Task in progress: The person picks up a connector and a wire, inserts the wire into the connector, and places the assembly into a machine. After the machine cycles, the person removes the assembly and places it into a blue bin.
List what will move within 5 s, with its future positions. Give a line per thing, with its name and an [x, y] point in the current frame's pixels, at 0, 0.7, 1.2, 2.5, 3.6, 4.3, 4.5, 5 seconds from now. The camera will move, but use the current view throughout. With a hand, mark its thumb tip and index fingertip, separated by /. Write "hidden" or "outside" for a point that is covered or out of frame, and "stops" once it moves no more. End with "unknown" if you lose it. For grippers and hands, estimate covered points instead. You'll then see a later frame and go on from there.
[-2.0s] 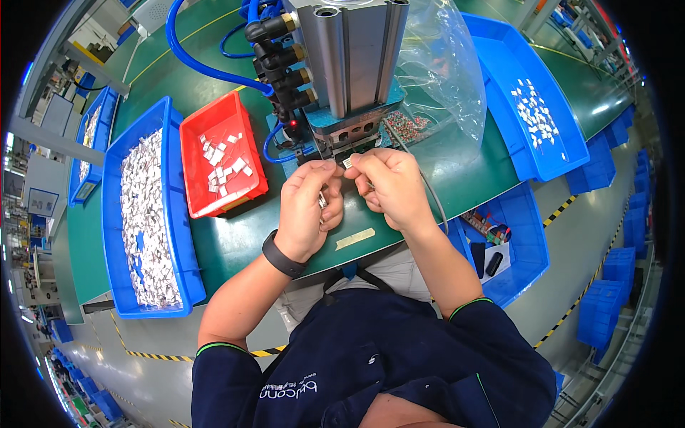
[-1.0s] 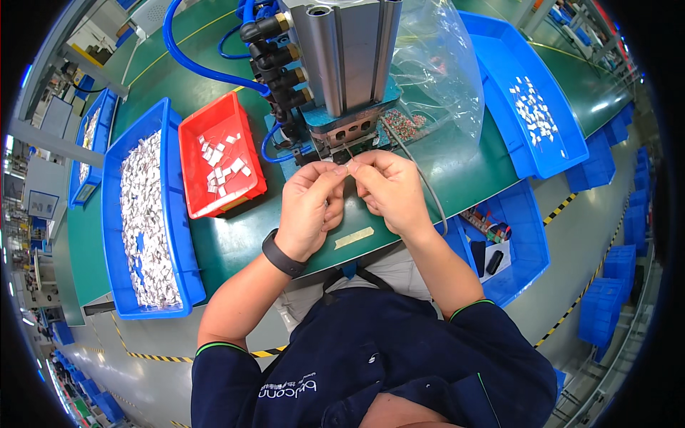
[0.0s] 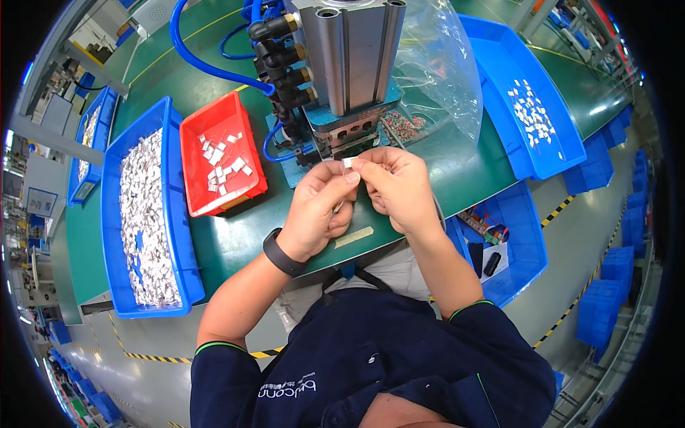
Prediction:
bunch of small white connectors: [334, 211] [328, 199] [324, 199] [324, 212] [328, 201] [330, 203] [330, 203] [327, 208]
small white connector with leads: hidden hidden hidden hidden [359, 154] [354, 174] [346, 170] hidden
left hand: [346, 173]/[352, 173] [334, 170]/[342, 168] [329, 168]/[335, 169] [325, 161]/[350, 172] [332, 168]/[344, 169] [337, 169]/[346, 170] [335, 168]/[344, 167] [323, 162]/[343, 168]

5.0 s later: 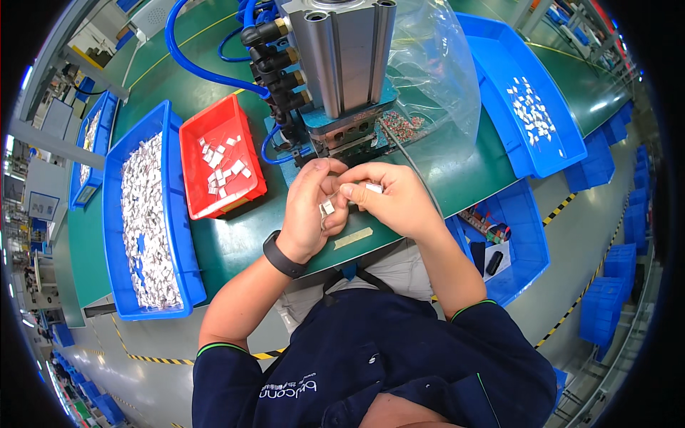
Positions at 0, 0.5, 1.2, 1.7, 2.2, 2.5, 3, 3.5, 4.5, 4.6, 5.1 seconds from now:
small white connector with leads: hidden [346, 193] [351, 168] [356, 156] [351, 177] hidden hidden hidden hidden hidden hidden
small white connector with leads: hidden hidden hidden hidden hidden hidden hidden [356, 183] [346, 167] stops
handful of white connectors with leads: [374, 187] [389, 175] hidden hidden hidden [377, 189] [355, 215] [385, 164] [358, 184] [358, 184] [360, 176]
left hand: [321, 164]/[341, 170] [342, 176]/[352, 182] [336, 169]/[349, 168] [334, 169]/[348, 170] [337, 171]/[346, 169] [328, 166]/[345, 168] [314, 157]/[346, 172] [343, 178]/[351, 181] [332, 167]/[338, 176] [331, 166]/[337, 177] [326, 164]/[339, 174]
right hand: [347, 187]/[342, 184] [361, 174]/[361, 173] [360, 162]/[359, 172] [366, 149]/[368, 162] [358, 169]/[360, 178] [358, 167]/[361, 177] [332, 218]/[332, 208] [355, 162]/[356, 169] [353, 165]/[352, 179] [354, 165]/[354, 178] [354, 159]/[356, 172]

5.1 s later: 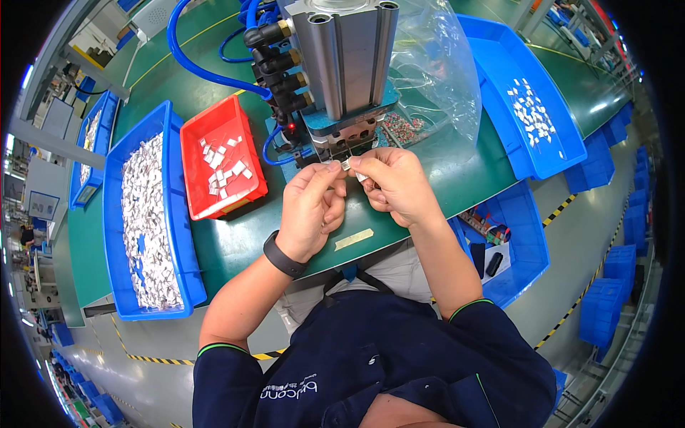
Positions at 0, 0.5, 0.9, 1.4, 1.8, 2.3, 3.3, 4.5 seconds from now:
small white connector with leads: hidden hidden hidden hidden hidden hidden [348, 177] [349, 205]
handful of white connectors with leads: [362, 178] [383, 189] [374, 193] [363, 199] [362, 201] [360, 205] hidden [382, 193]
left hand: [328, 165]/[341, 175] [336, 173]/[342, 178] [340, 175]/[347, 180] [316, 158]/[349, 177] [325, 158]/[359, 181] [322, 153]/[363, 178] [328, 163]/[346, 167] [341, 168]/[344, 190]
right hand: [356, 160]/[358, 173] [367, 163]/[368, 179] [359, 167]/[365, 175] [333, 206]/[337, 200] [333, 217]/[335, 205] [339, 210]/[348, 202] [356, 175]/[358, 184] [356, 198]/[362, 205]

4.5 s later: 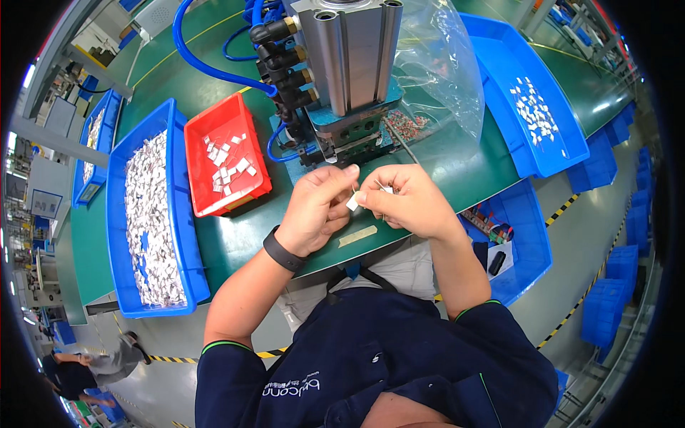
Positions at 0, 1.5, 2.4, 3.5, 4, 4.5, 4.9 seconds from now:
small white connector with leads: [353, 201] [352, 165] hidden hidden hidden hidden hidden
small white connector with leads: hidden hidden hidden [356, 173] [354, 161] [353, 158] [358, 163]
handful of white connectors with leads: [386, 189] hidden [363, 204] hidden hidden hidden hidden
left hand: [346, 165]/[349, 186] [337, 164]/[347, 170] [318, 153]/[353, 171] [344, 168]/[349, 167] [333, 162]/[347, 167] [334, 165]/[344, 168] [345, 168]/[344, 171]
right hand: [360, 195]/[366, 202] [362, 162]/[363, 167] [342, 211]/[339, 205] [362, 173]/[357, 177] [366, 153]/[369, 168] [365, 149]/[367, 165] [364, 161]/[363, 171]

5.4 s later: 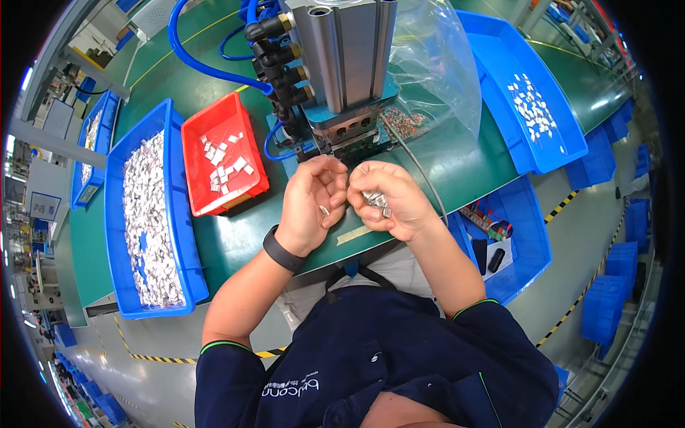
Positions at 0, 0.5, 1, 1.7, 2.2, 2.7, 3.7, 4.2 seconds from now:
handful of white connectors with leads: [376, 201] [358, 206] [385, 184] [392, 165] [390, 166] [385, 179] [369, 223] [393, 173]
left hand: [317, 158]/[339, 168] [324, 158]/[347, 169] [339, 163]/[344, 165] [326, 156]/[346, 165] [328, 160]/[344, 165] [337, 163]/[347, 162] [315, 156]/[348, 167] [342, 171]/[359, 171]
right hand: [356, 175]/[356, 184] [336, 205]/[338, 201] [356, 174]/[354, 177] [360, 154]/[358, 166] [358, 154]/[356, 165] [355, 168]/[352, 178] [340, 234]/[337, 220] [360, 176]/[360, 179]

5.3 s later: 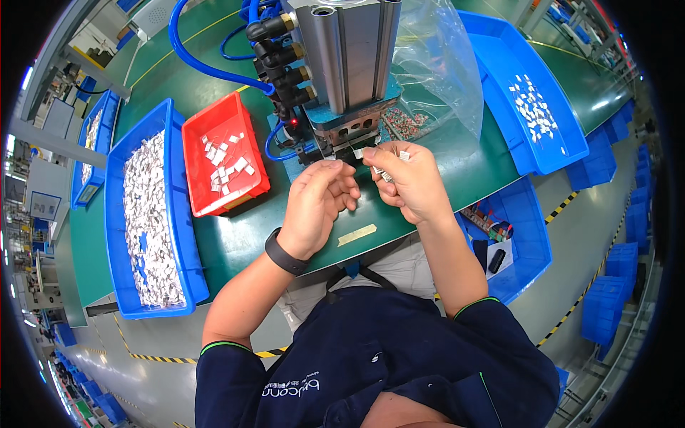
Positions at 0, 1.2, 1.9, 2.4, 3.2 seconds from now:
handful of white connectors with leads: [392, 168] [480, 196] [557, 123] [491, 166] [485, 185]
right hand: [369, 153]/[374, 161] [466, 168]/[461, 174] [526, 107]/[524, 113] [466, 138]/[454, 138] [473, 143]/[461, 159]

